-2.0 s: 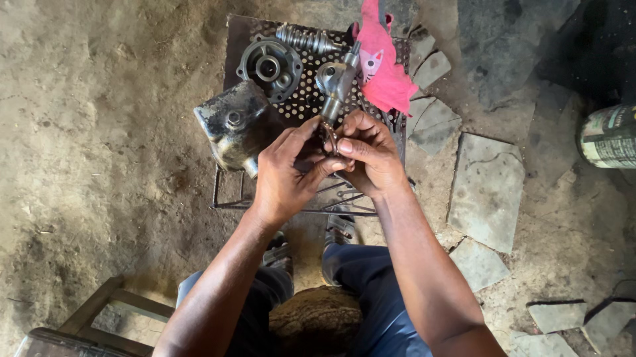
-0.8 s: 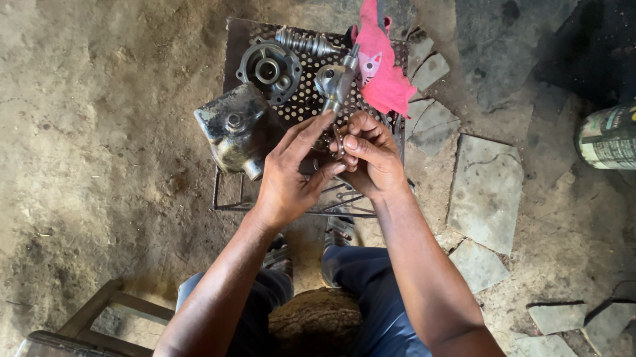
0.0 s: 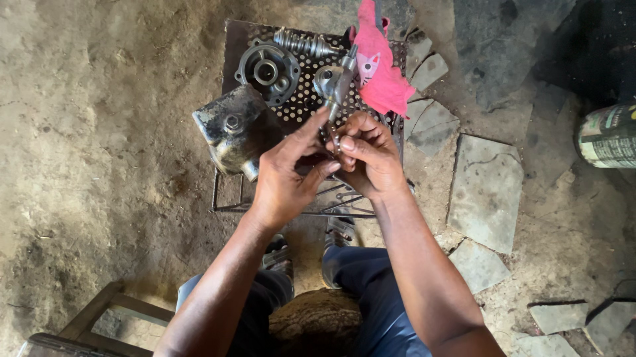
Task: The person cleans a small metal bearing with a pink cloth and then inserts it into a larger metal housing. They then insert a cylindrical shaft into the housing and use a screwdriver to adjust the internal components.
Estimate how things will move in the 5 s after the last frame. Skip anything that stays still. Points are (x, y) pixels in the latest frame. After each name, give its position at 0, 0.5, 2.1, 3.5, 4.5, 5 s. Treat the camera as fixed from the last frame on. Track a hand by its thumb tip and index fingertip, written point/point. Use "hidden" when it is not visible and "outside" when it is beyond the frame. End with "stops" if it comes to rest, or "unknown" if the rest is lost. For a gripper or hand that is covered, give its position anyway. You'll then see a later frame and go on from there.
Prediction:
small metal ball bearing ring: (333, 140) (324, 135) (312, 138) (311, 127) (310, 133) (332, 143)
pink cloth: (381, 70) (381, 70) (427, 42) (340, 179) (459, 135) (415, 114)
left hand: (339, 167)/(324, 110) (336, 159)/(314, 117) (296, 143)/(312, 141) (304, 138)/(307, 129) (296, 141)/(305, 130) (320, 148)/(328, 142)
right hand: (348, 141)/(354, 133) (340, 144)/(348, 135) (532, 38)/(516, 33) (348, 143)/(345, 135) (556, 115)/(541, 106) (428, 118)/(431, 106)

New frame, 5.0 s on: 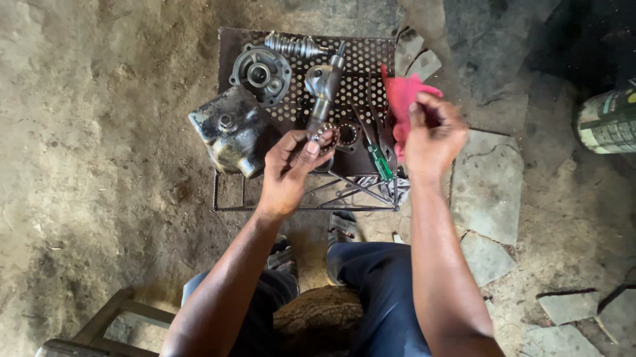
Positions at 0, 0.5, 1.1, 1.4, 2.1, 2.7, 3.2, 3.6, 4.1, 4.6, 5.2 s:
small metal ball bearing ring: (325, 138) (344, 140) (342, 139) (338, 138) (333, 145) (337, 145) (340, 146) (343, 149) (341, 149) (337, 149) (330, 147)
pink cloth: (405, 107) (373, 113) (371, 110) (362, 112) (357, 129) (351, 131) (351, 132) (352, 132) (352, 130) (349, 134) (345, 132)
left hand: (313, 143)/(322, 138) (332, 146)/(336, 139) (341, 149)/(338, 141) (332, 149)/(334, 138) (324, 143)/(322, 125) (331, 150)/(327, 123) (352, 168)/(332, 128) (349, 166)/(340, 127) (350, 170)/(335, 126) (353, 173)/(330, 132) (351, 168)/(327, 131)
right hand: (419, 110)/(420, 97) (377, 134)/(373, 109) (359, 137)/(353, 127) (354, 140)/(357, 128) (354, 162)/(351, 145) (353, 152)/(354, 132) (355, 151)/(360, 137) (356, 145)/(364, 137) (356, 149)/(364, 140) (351, 154)/(360, 143) (348, 156)/(358, 143)

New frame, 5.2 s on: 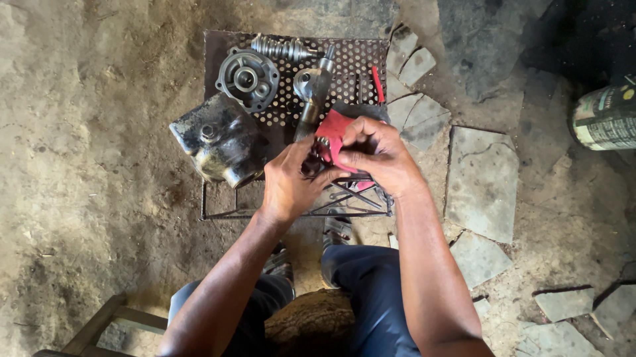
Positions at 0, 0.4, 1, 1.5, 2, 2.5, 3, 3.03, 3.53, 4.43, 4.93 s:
pink cloth: (337, 133) (339, 132) (341, 134) (341, 136) (343, 127) (336, 136) (338, 133) (337, 135) (417, 111) (393, 58) (378, 57)
left hand: (344, 170)/(318, 133) (346, 173)/(319, 136) (345, 174)/(320, 140) (340, 171)/(321, 127) (337, 172)/(328, 134) (339, 172)/(327, 129) (337, 168)/(337, 153) (334, 164)/(336, 152) (335, 166)/(328, 166) (338, 171)/(327, 170) (330, 169)/(327, 166)
right hand: (341, 157)/(351, 144) (343, 153)/(353, 143) (345, 150)/(357, 141) (347, 150)/(354, 140) (333, 156)/(336, 145) (332, 147)/(338, 137) (339, 138)/(342, 127) (336, 142)/(339, 130) (462, 86)/(469, 70) (431, 43)/(441, 36) (362, 87)/(376, 50)

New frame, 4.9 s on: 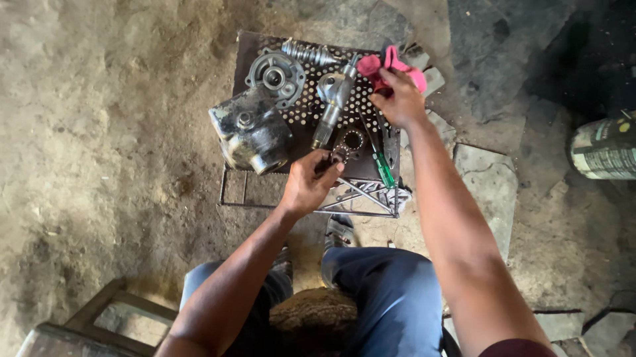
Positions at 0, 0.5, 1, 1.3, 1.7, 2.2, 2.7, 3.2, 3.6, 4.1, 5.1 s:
small metal ball bearing ring: (337, 158) (332, 151) (360, 131) (342, 135) (344, 139) (335, 143) (325, 146) (314, 150) (316, 170) (311, 191) hidden
large dark metal housing: (250, 129) (250, 129) (250, 129) (246, 130) (248, 131) (243, 147) (253, 172) (239, 173) (248, 167) (250, 178) (253, 180)
left hand: (340, 167)/(337, 164) (338, 159)/(333, 135) (217, 119)/(202, 102) (250, 121)/(211, 104) (257, 111)/(211, 105) (240, 141)/(206, 126) (234, 176)/(221, 140) (175, 145)/(203, 124) (211, 119)/(223, 128) (231, 125)/(239, 130) (194, 153)/(211, 155)
right hand: (374, 96)/(390, 63) (353, 143)/(346, 134) (368, 113)/(359, 110) (339, 120)/(335, 112) (337, 120)/(341, 118) (317, 135)/(312, 134) (298, 140)/(295, 140) (291, 158)/(292, 147) (294, 181)/(292, 175) (299, 210)/(294, 194) (297, 203)/(295, 187)

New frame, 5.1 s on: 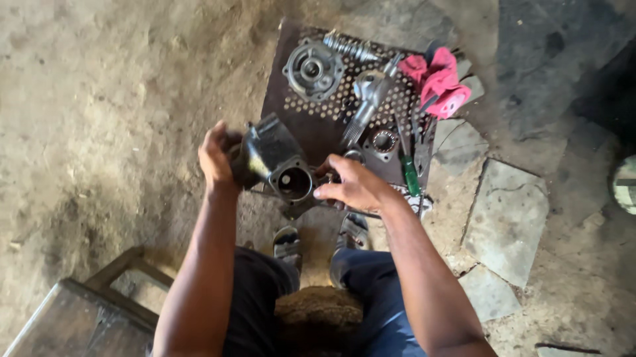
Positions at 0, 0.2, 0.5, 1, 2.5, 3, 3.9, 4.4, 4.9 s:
large dark metal housing: (277, 164) (275, 164) (276, 165) (287, 163) (298, 164) (297, 163) (300, 163) stops
left hand: (222, 126)/(238, 131) (225, 146)/(241, 147) (230, 144)/(240, 155) (237, 142)/(245, 153) (270, 121)/(273, 126) stops
right hand: (317, 194)/(317, 177) (316, 194)/(315, 177) (311, 182)/(315, 173) (306, 174)/(309, 165) (313, 155)/(318, 162) (317, 159)/(316, 162) (314, 158)/(312, 149) (311, 168)/(308, 161) (320, 176)/(315, 172)

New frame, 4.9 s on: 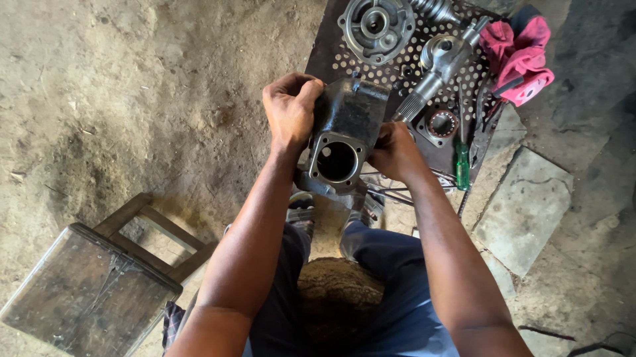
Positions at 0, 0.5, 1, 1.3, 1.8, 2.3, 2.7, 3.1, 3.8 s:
large dark metal housing: (344, 137) (343, 138) (342, 138) (345, 137) (345, 136) (335, 133) (339, 134) (345, 136) (339, 169)
left hand: (315, 83)/(319, 83) (315, 83)/(318, 84) (313, 83)/(317, 84) (316, 83)/(321, 84) (326, 85)/(328, 86) (314, 70)/(320, 75) (305, 75)/(309, 78) (289, 76)/(311, 71) (301, 179)/(281, 165)
right hand: (358, 150)/(354, 145) (353, 148)/(349, 143) (378, 133)/(371, 131) (363, 146)/(355, 144) (371, 131)/(360, 131) (355, 136)/(345, 149) (359, 125)/(357, 148) (374, 121)/(376, 147) (299, 169)/(337, 152)

